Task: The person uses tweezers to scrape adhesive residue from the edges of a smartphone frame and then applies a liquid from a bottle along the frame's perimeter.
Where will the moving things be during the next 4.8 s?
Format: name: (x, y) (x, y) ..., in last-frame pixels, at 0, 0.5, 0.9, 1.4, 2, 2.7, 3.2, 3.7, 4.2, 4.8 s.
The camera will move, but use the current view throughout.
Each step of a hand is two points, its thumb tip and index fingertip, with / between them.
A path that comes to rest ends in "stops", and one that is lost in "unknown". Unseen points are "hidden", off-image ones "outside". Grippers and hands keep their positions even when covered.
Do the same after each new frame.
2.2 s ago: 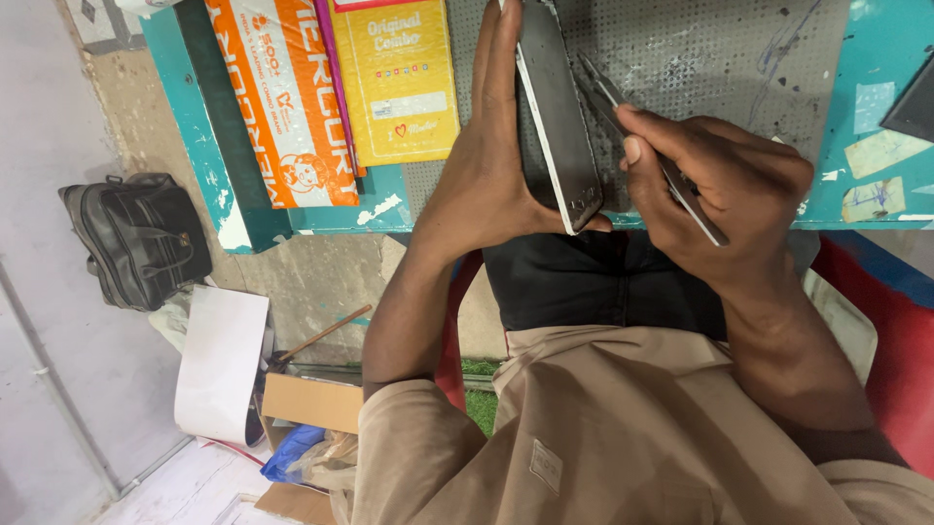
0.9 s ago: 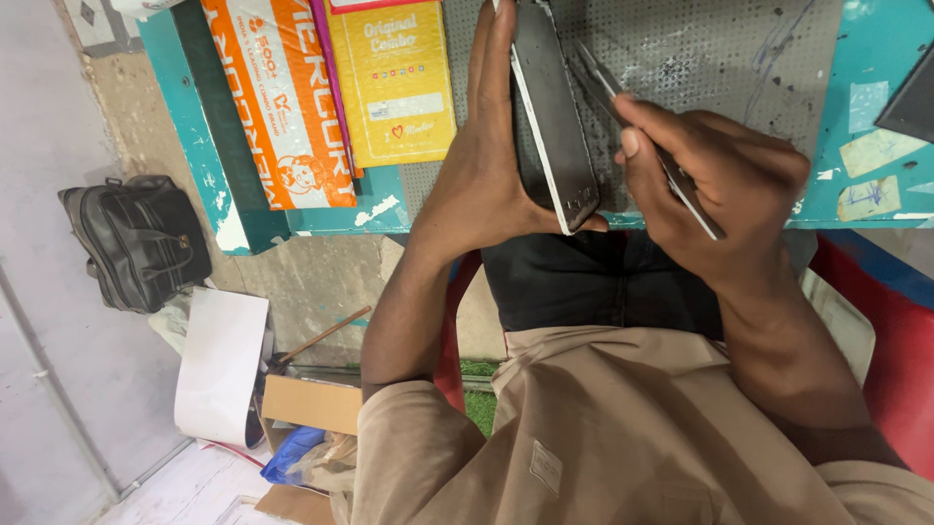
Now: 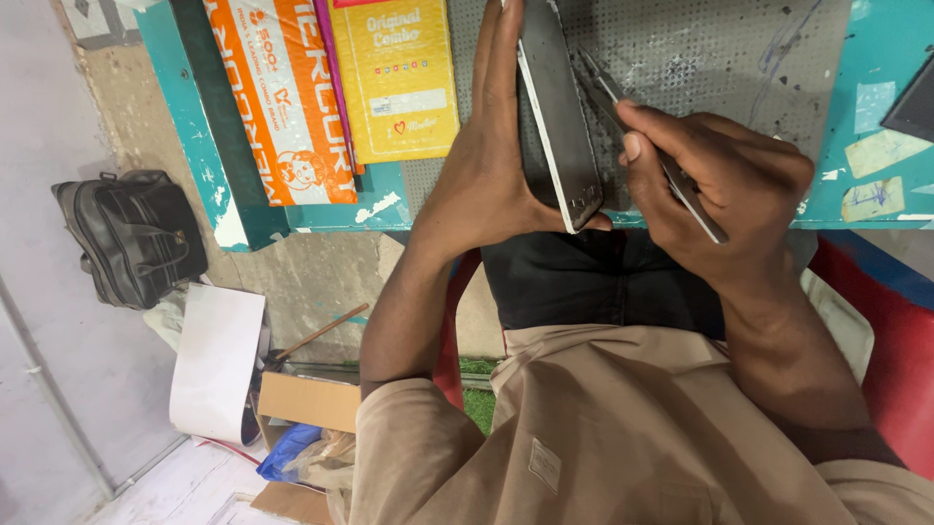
metal tweezers: (652, 144) (652, 141) (648, 134) (657, 144) (651, 142) (653, 142) (649, 139) (646, 146) (645, 124) (647, 127)
right hand: (634, 131)/(634, 106) (632, 123)/(628, 101) (624, 114)/(620, 87) (635, 123)/(630, 101) (631, 124)/(631, 99) (631, 125)/(631, 103) (631, 125)/(628, 99) (625, 131)/(621, 101) (615, 109)/(618, 78) (622, 114)/(622, 77)

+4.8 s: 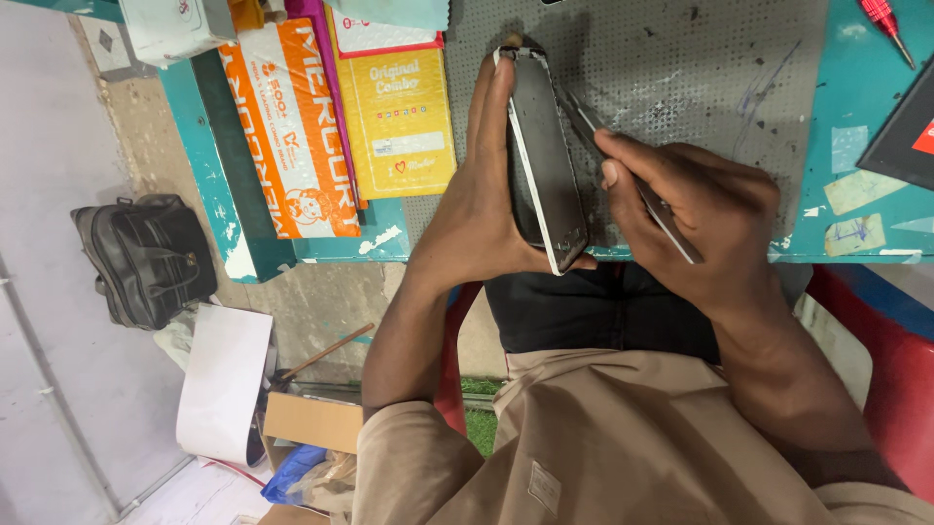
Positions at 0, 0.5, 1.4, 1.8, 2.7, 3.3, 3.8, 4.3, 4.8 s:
metal tweezers: (632, 175) (630, 168) (635, 161) (627, 160) (630, 154) (629, 158) (611, 172) stops
right hand: (608, 162)/(607, 130) (609, 153)/(605, 124) (617, 149)/(616, 118) (609, 151)/(611, 111) (609, 146)/(608, 109) (609, 150)/(608, 111) (598, 165)/(597, 124) stops

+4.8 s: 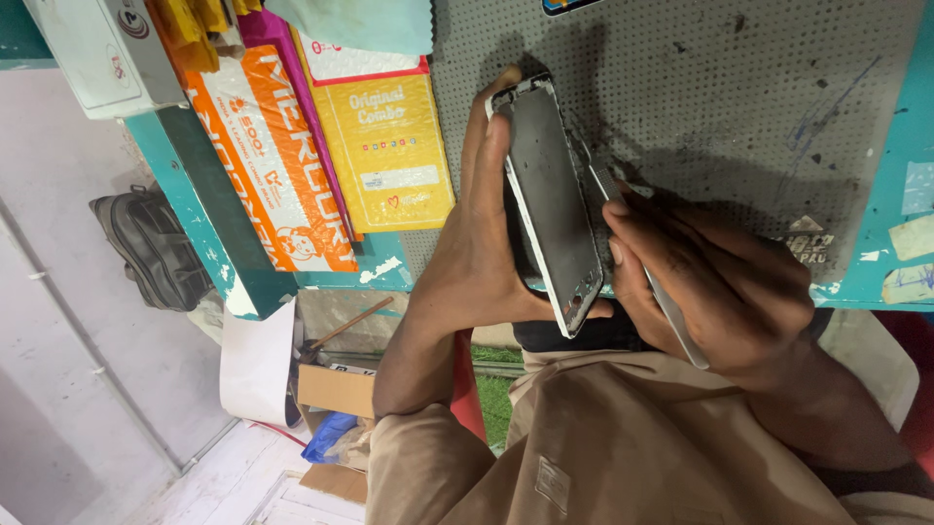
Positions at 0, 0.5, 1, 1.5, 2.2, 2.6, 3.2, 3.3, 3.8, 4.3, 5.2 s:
metal tweezers: (641, 252) (647, 252) (657, 238) (660, 241) (660, 244) (658, 247) (653, 247) (656, 250) (658, 246) (656, 233) (664, 247)

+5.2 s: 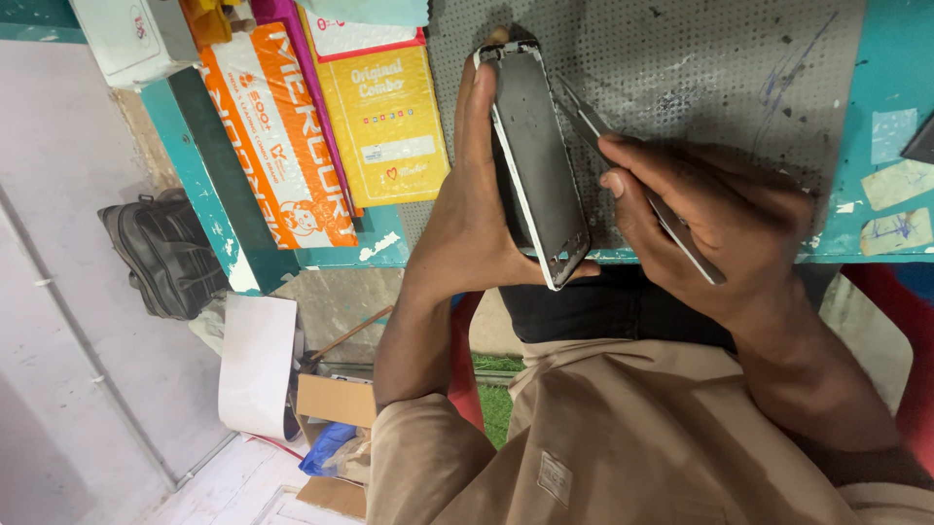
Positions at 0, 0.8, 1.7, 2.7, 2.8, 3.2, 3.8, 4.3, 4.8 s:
metal tweezers: (639, 184) (632, 166) (641, 162) (636, 175) (637, 175) (638, 177) (636, 175) (636, 181) (623, 169)
right hand: (610, 164)/(611, 136) (601, 152)/(605, 116) (609, 153)/(613, 115) (611, 161)/(611, 131) (607, 161)/(610, 128) (609, 162)/(613, 131) (607, 162)/(607, 131) (609, 158)/(609, 123) (598, 160)/(597, 121)

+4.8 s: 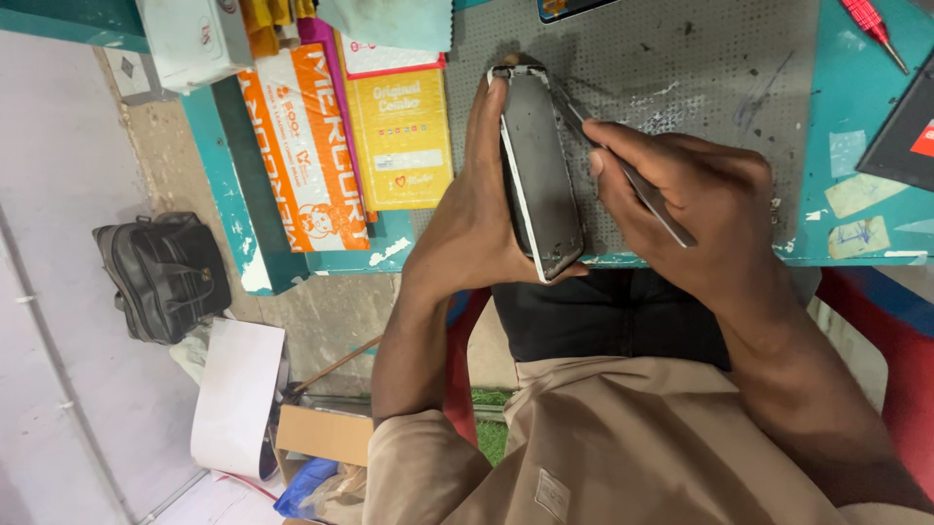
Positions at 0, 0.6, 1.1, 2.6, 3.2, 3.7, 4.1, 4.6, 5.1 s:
white-edged smartphone frame: (539, 172) (534, 193) (521, 303) (563, 338) (574, 326) (587, 330) (577, 328) (547, 209) (573, 198)
metal tweezers: (619, 162) (678, 176) (612, 174) (612, 174) (612, 174) (612, 174) (612, 174) (612, 174) (801, 215)
left hand: (583, 274)/(485, 88) (572, 305)/(471, 107) (582, 406)/(415, 274) (599, 425)/(493, 332) (605, 422)/(544, 311) (611, 423)/(555, 310) (607, 429)/(506, 313) (604, 316)/(481, 120) (607, 309)/(532, 101)
right hand: (595, 163)/(595, 127) (667, 183)/(671, 151) (612, 237)/(619, 206) (621, 254)/(627, 227) (639, 224)/(651, 234) (711, 150)/(733, 158) (662, 180)/(643, 152) (641, 159)/(686, 129) (838, 157)/(803, 108)

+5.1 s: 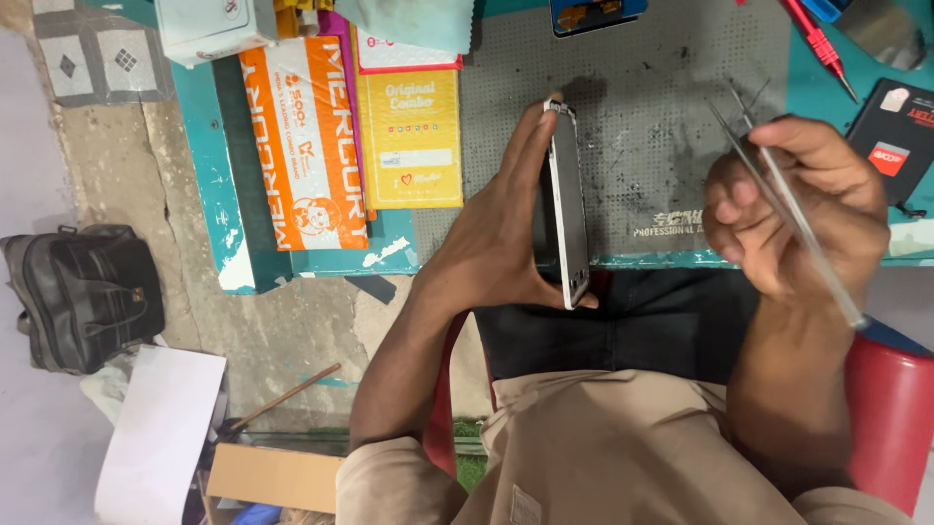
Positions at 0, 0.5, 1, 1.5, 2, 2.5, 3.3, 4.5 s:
metal tweezers: (788, 204) (692, 173) (645, 179) (628, 192) (621, 196) (618, 203) (622, 204) (629, 213)
right hand: (793, 171)/(765, 130) (639, 186)/(657, 143) (615, 170)/(617, 142) (606, 174)/(610, 151) (603, 177)/(607, 154) stops

